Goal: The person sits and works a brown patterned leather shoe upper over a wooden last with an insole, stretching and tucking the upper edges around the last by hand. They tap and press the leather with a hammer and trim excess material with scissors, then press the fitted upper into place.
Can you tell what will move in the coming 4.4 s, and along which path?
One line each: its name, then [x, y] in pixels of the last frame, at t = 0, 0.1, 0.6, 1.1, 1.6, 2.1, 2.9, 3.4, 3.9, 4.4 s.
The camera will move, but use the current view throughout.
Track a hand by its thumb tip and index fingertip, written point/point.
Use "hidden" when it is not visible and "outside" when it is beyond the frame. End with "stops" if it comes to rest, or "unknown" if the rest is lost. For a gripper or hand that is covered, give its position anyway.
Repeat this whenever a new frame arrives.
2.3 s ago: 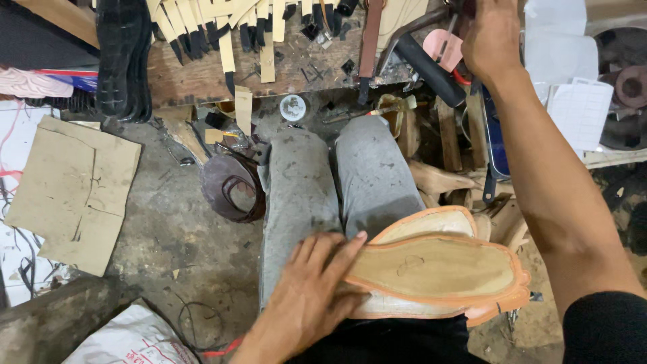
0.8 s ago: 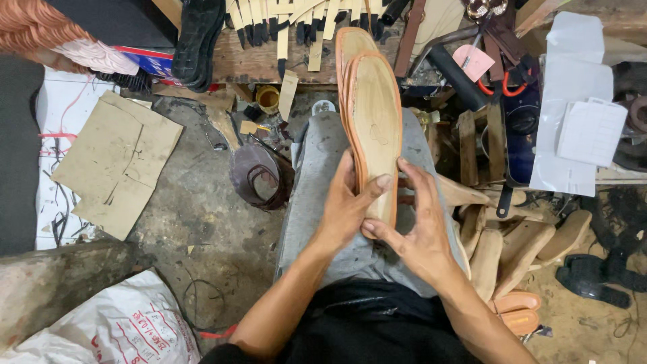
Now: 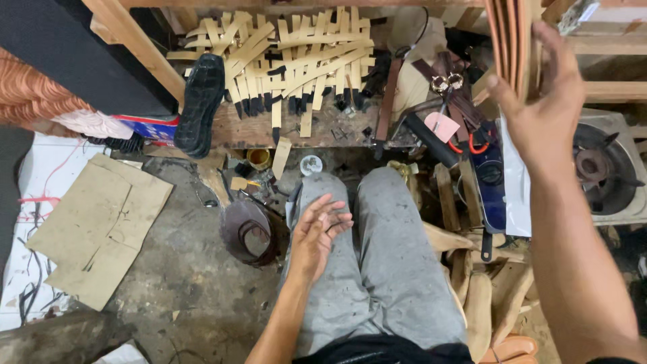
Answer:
stack of orange-edged insoles: [514, 45] [531, 1] hidden hidden hidden hidden hidden hidden hidden hidden
single orange insole: hidden hidden hidden hidden [331, 194] [322, 186] [379, 196] [386, 196] [393, 198] [394, 198]
plain wooden shoe last: hidden hidden hidden hidden [439, 274] [439, 274] [444, 263] [440, 270] [418, 238] [418, 238]
left hand: [326, 216]/[332, 195] [325, 218]/[330, 197] [317, 219]/[322, 197] [322, 215]/[327, 194] [309, 178]/[316, 158] [298, 175]/[319, 164] [364, 182]/[379, 181] [373, 184]/[387, 181] [380, 184]/[395, 183] [378, 183]/[402, 180]
right hand: [494, 83]/[535, 38] [512, 27]/outside unknown

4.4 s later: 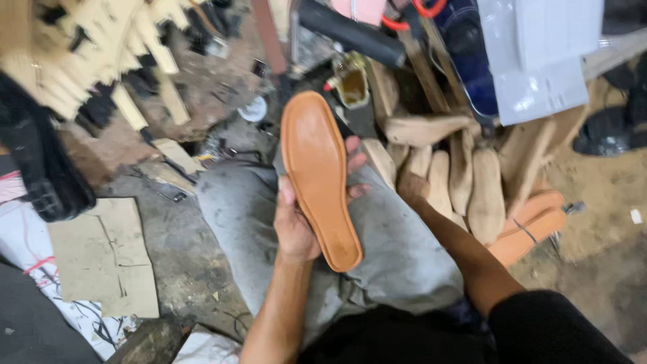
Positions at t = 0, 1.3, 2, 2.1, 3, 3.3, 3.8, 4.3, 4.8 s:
single orange insole: [319, 180] [296, 201] [233, 273] [241, 285] [224, 336] [210, 302] [188, 283] [164, 263] [226, 241]
wooden shoe last with number mark: hidden hidden [416, 212] [411, 215] [318, 319] [291, 312] [232, 259] [229, 263] [320, 199]
left hand: [282, 183]/[327, 136] [254, 197]/[302, 149] [181, 294]/[203, 221] [191, 311]/[206, 236] outside/[248, 278] [252, 343]/[241, 241] [153, 259]/[188, 199] [237, 262]/[173, 225] [331, 216]/[316, 172]
right hand: [400, 170]/[415, 160] [416, 169]/[416, 153] [427, 251]/[436, 198] [430, 263]/[433, 211] [372, 341]/[383, 301] outside/[351, 301] [327, 313]/[311, 264] [360, 265]/[356, 220] [355, 203]/[331, 192]

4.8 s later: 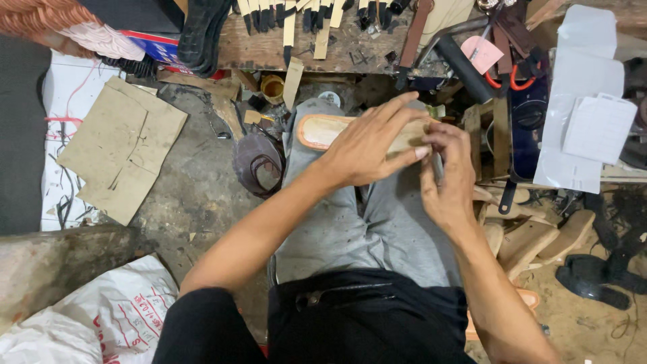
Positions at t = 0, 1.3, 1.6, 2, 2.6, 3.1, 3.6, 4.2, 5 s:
single orange insole: [321, 132] [352, 139] [348, 139] [350, 138] [334, 143] [325, 145] [335, 146] [334, 145] [364, 140]
wooden shoe last with number mark: [409, 136] [351, 120] [346, 121] [347, 121] [329, 128] [297, 148] [297, 148] [297, 148] [360, 121]
left hand: [414, 149]/[425, 111] [313, 168]/[302, 129] [310, 171]/[298, 131] [312, 169]/[301, 130] [326, 166]/[315, 126] stops
right hand: [424, 160]/[422, 134] [416, 39]/[414, 33] [396, 29]/[393, 19] [374, 29]/[376, 23] [343, 122]/[332, 111] [343, 153]/[328, 141] [330, 131]/[327, 123] [326, 130]/[326, 123] [418, 58]/[423, 37]

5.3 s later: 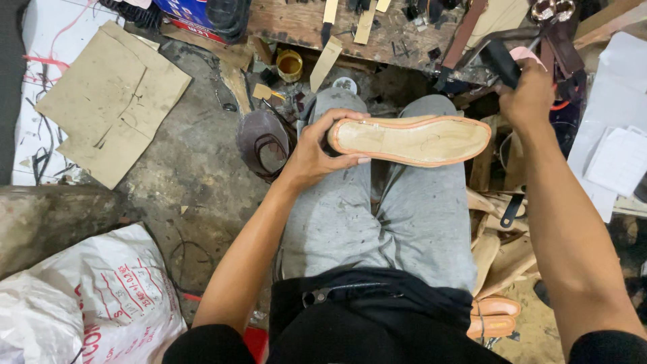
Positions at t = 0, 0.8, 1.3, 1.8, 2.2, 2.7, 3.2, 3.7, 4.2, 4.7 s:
single orange insole: [409, 141] [394, 140] [398, 139] [399, 139] [421, 144] [475, 130] [407, 135] [413, 157] [419, 181] [426, 207]
wooden shoe last with number mark: [406, 119] hidden hidden hidden hidden [514, 191] [447, 217] [383, 130] [415, 191] [464, 274]
black-handled cobbler's hammer: [502, 64] [425, 143] [439, 152] [436, 151] [424, 232] [436, 293] stops
left hand: [364, 162]/[359, 118] [365, 161]/[358, 119] [366, 159]/[359, 118] [367, 158]/[360, 117] [368, 156]/[387, 116] [477, 209]/[477, 113] [453, 225]/[460, 132] [346, 70]/[384, 61] [388, 164]/[405, 117] [436, 260]/[451, 187]
right hand: [496, 82]/[518, 54] [414, 165]/[422, 157] [415, 163]/[426, 140] [411, 164]/[422, 137] [443, 248]/[444, 230] [435, 255]/[467, 218] [399, 262]/[455, 237] [415, 242]/[487, 162] [448, 211]/[452, 167] [451, 244]/[450, 179]

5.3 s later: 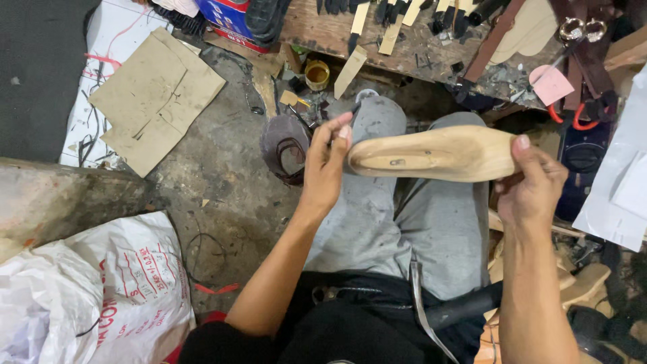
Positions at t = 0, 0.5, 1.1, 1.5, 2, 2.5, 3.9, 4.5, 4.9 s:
brown patterned leather shoe upper: hidden hidden hidden hidden [271, 132] [470, 136] [486, 232] [512, 220] [516, 156]
bunch of brown leather shoe uppers: [285, 148] [285, 148] [286, 143] [279, 129] [313, 156] [262, 139] [278, 144] stops
left hand: [343, 134]/[348, 115] [352, 139]/[351, 124] [311, 163]/[302, 150] [276, 153]/[285, 152] [267, 189]/[276, 197] [256, 160]/[256, 156] [381, 218]/[381, 192] [383, 222]/[376, 203] [346, 164]/[347, 127]
right hand: [521, 139]/[510, 149] [518, 163]/[529, 157] [471, 212]/[469, 214] [440, 197]/[442, 197] [323, 185]/[328, 170] [610, 233]/[642, 214] [550, 233]/[546, 226] [585, 227]/[587, 225] [581, 168]/[587, 167]

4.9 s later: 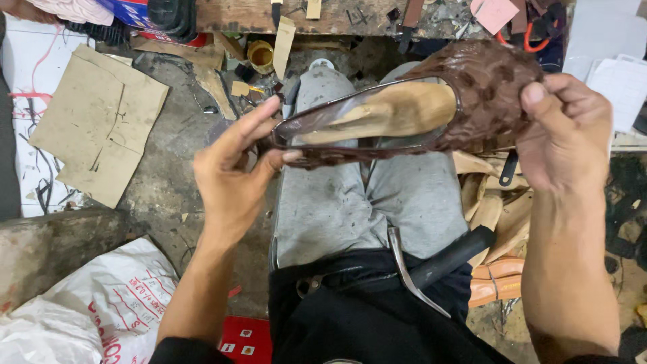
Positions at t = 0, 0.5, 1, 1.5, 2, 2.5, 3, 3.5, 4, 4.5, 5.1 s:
wooden shoe last with number mark: [389, 113] [389, 113] [366, 117] [374, 118] [406, 122] [424, 137] [427, 139] [403, 139] [387, 134] [369, 120] outside
black-handled cobbler's hammer: [445, 260] [445, 260] [445, 260] [445, 260] [445, 260] [445, 260] [445, 260] [445, 260] [445, 260] [445, 260] [462, 249]
brown patterned leather shoe upper: [460, 101] [421, 107] [419, 107] [421, 102] [396, 105] [405, 123] [408, 123] [420, 113] [436, 117] [376, 148] [352, 24]
left hand: [288, 153]/[276, 113] [303, 141]/[297, 115] [306, 144]/[303, 118] [312, 145]/[308, 119] [346, 156]/[339, 120] [364, 170]/[360, 137] [365, 170]/[361, 137] [341, 169]/[334, 140] [324, 159]/[319, 128] [469, 147]/[491, 104] [315, 26]/outside
right hand: [531, 97]/[537, 94] [467, 99]/[477, 99] [469, 105]/[476, 108] [471, 103]/[473, 104] [482, 108]/[470, 103] [490, 119]/[483, 124] [487, 122]/[485, 128] [494, 122]/[490, 124] [488, 117]/[486, 123] [511, 126]/[506, 127] [352, 280]/[351, 265]

